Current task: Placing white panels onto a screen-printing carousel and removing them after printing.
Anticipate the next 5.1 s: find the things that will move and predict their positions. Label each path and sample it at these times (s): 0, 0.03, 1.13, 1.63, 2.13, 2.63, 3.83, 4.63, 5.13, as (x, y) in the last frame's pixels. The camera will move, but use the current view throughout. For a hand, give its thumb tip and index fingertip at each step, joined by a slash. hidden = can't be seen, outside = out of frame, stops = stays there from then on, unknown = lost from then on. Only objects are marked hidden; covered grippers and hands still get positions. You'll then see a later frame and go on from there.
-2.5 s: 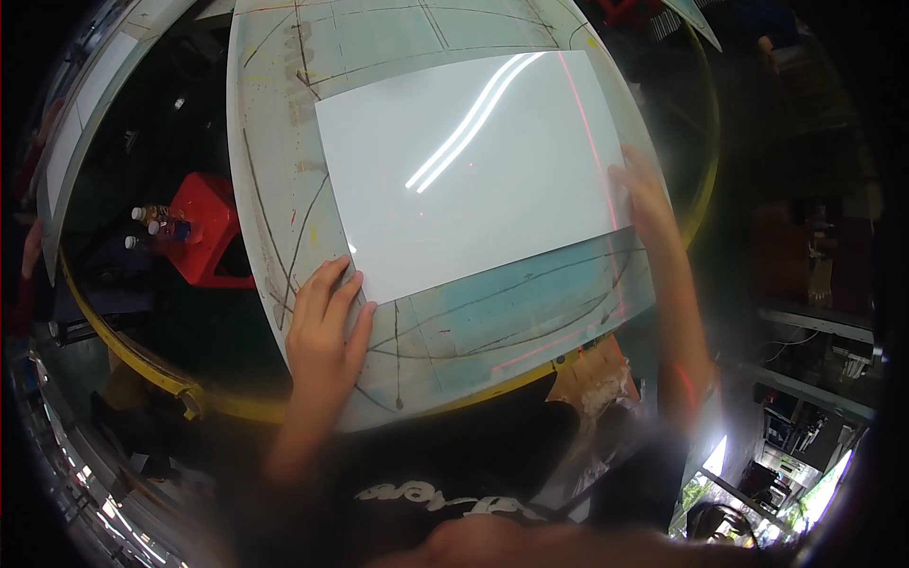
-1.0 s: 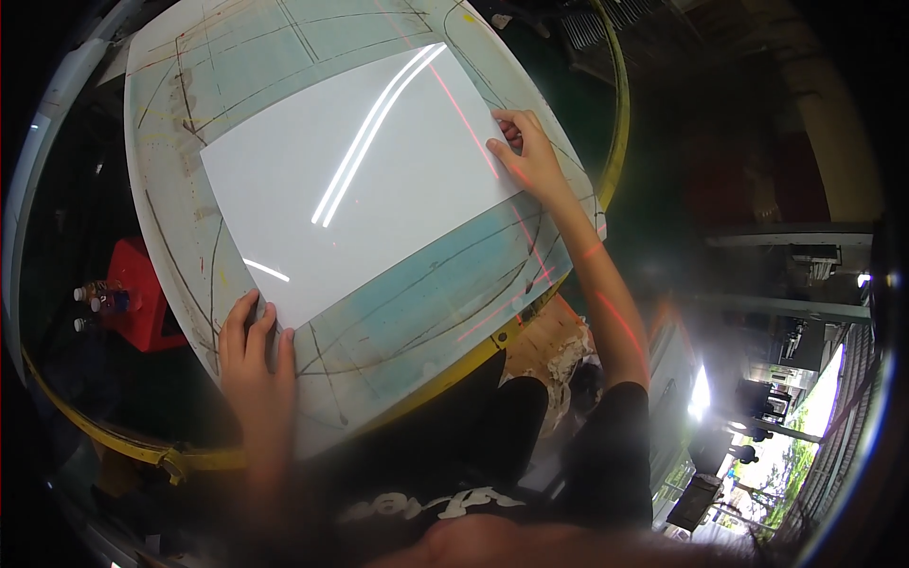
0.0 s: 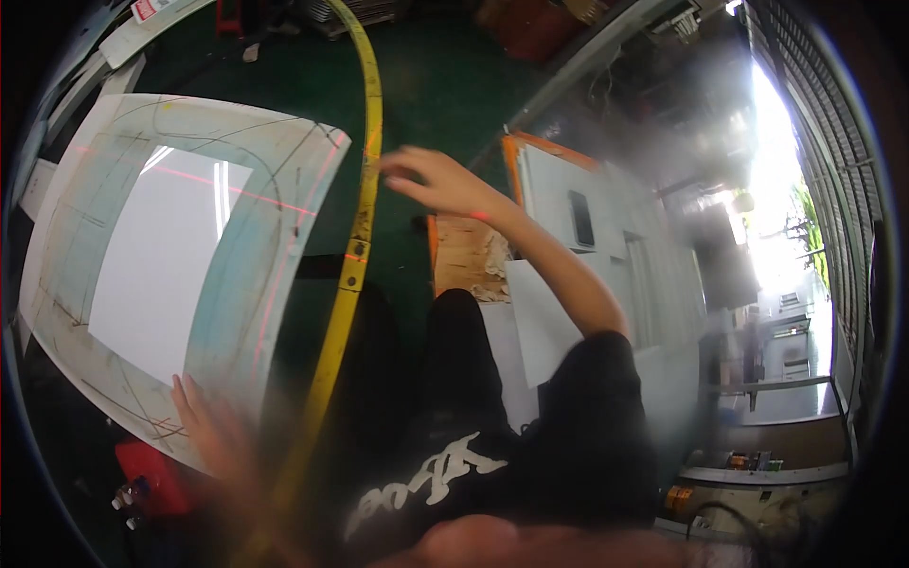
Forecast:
glossy white panel: (550, 315) (550, 315) (574, 320) (561, 313) (561, 315) (561, 315) (461, 252) (178, 236) (153, 261)
left hand: (211, 397)/(187, 372) (223, 396)/(198, 369) (444, 381)/(447, 347) (470, 393)/(476, 363) (481, 398)/(486, 368) (509, 388)/(514, 375) (393, 350)/(389, 309) (148, 372)/(123, 355) (201, 394)/(178, 381)
right hand: (374, 184)/(360, 163) (419, 200)/(409, 182) (502, 281)/(502, 256) (533, 396)/(508, 380) (537, 391)/(511, 377) (535, 390)/(516, 370) (566, 253)/(573, 209) (244, 135)/(243, 126) (235, 147)/(236, 141)

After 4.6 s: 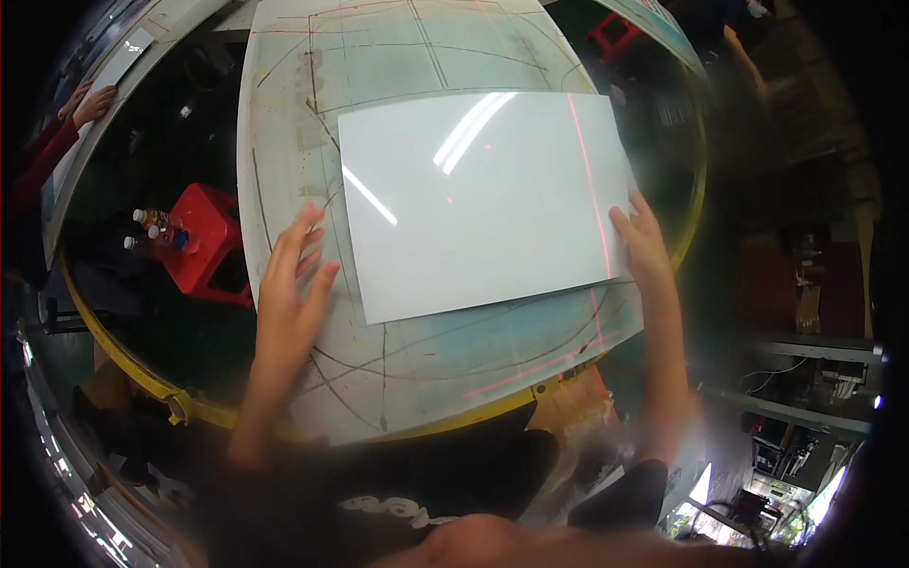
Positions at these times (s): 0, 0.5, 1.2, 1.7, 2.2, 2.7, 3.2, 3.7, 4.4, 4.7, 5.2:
glossy white panel: (490, 199) (466, 204) (461, 204) (460, 207) (469, 210) (476, 215) (113, 92) stops
glossy white panel: hidden hidden hidden hidden hidden hidden (602, 532) (591, 534) (579, 521) (589, 461) (593, 346)
left hand: (332, 267)/(323, 216) (353, 336)/(348, 304) (355, 334)/(350, 307) (350, 333)/(347, 307) (351, 333)/(345, 307) (348, 325)/(346, 297) (458, 436)/(490, 408) (494, 519)/(520, 501) (506, 502)/(520, 481) (458, 459)/(477, 424) (449, 375)/(458, 327)
right hand: (614, 204)/(613, 188) (592, 195)/(591, 184) (591, 194)/(589, 182) (581, 201)/(593, 177) (574, 204)/(587, 182) (574, 205)/(584, 177) (558, 517)/(568, 497) (513, 538)/(526, 518) (587, 542)/(615, 534) (645, 499)/(673, 477) (674, 391)/(685, 363)

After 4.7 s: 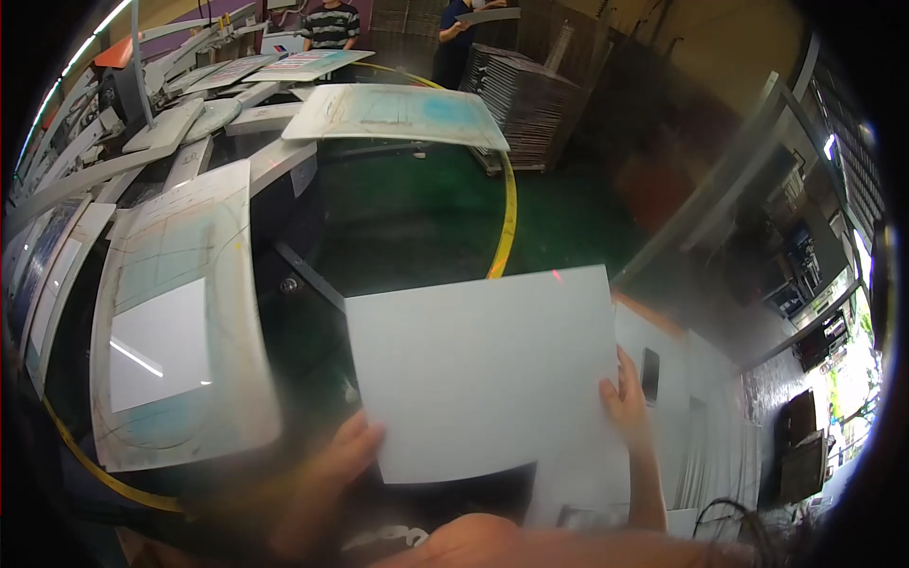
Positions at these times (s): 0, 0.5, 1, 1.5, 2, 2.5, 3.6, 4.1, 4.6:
glossy white panel: (486, 375) (420, 298) (381, 261) (319, 274) (316, 277) (317, 278) (318, 282) (315, 286) (327, 300)
left hand: (381, 427)/(393, 404) (339, 367)/(337, 342) (289, 368)/(280, 348) (282, 376)/(270, 356) stops
right hand: (602, 383)/(615, 351) (531, 291)/(532, 271) (451, 231)/(449, 218) (399, 236)/(400, 226) (394, 237)/(400, 226) (393, 236)/(399, 224) (397, 241)/(395, 220) stops

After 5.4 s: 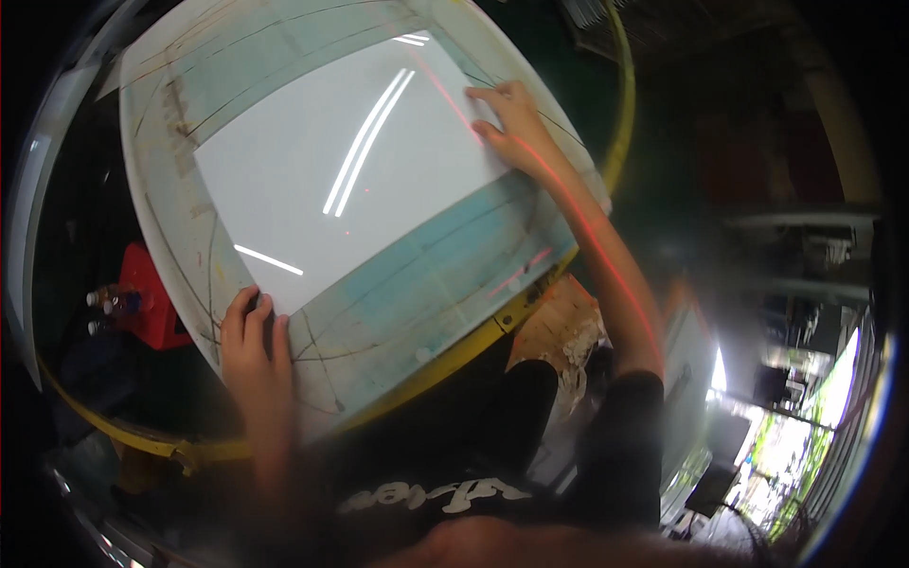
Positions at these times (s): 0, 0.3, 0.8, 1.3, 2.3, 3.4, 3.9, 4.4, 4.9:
glossy white panel: hidden (619, 436) (621, 449) (625, 458) (628, 467) (622, 480) (576, 399) (544, 215) (392, 156)
left hand: (277, 321)/(267, 302) (275, 327)/(261, 294) (452, 418)/(480, 401) (460, 452)/(491, 438) unknown
right hand: (472, 128)/(469, 92) (526, 209)/(527, 169) (547, 487)/(547, 474) (547, 452)/(549, 438) (551, 454)/(553, 435) (618, 468)/(638, 451) (663, 366)/(674, 335) (649, 191)/(649, 166) (520, 110)/(520, 91)

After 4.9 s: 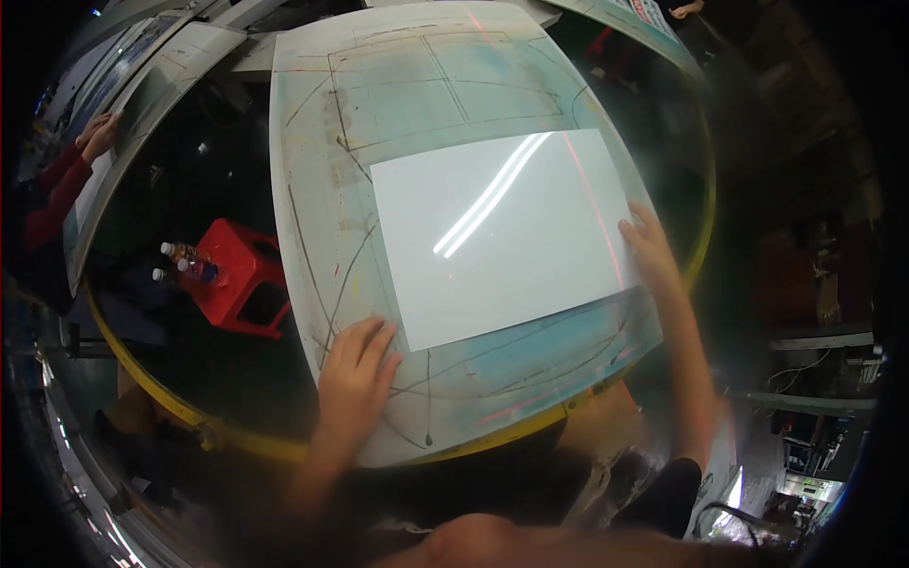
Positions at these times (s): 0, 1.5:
glossy white panel: (507, 234) (467, 228)
left hand: (395, 358)/(391, 330) (370, 348)/(364, 323)
right hand: (621, 222)/(622, 203) (589, 202)/(594, 182)

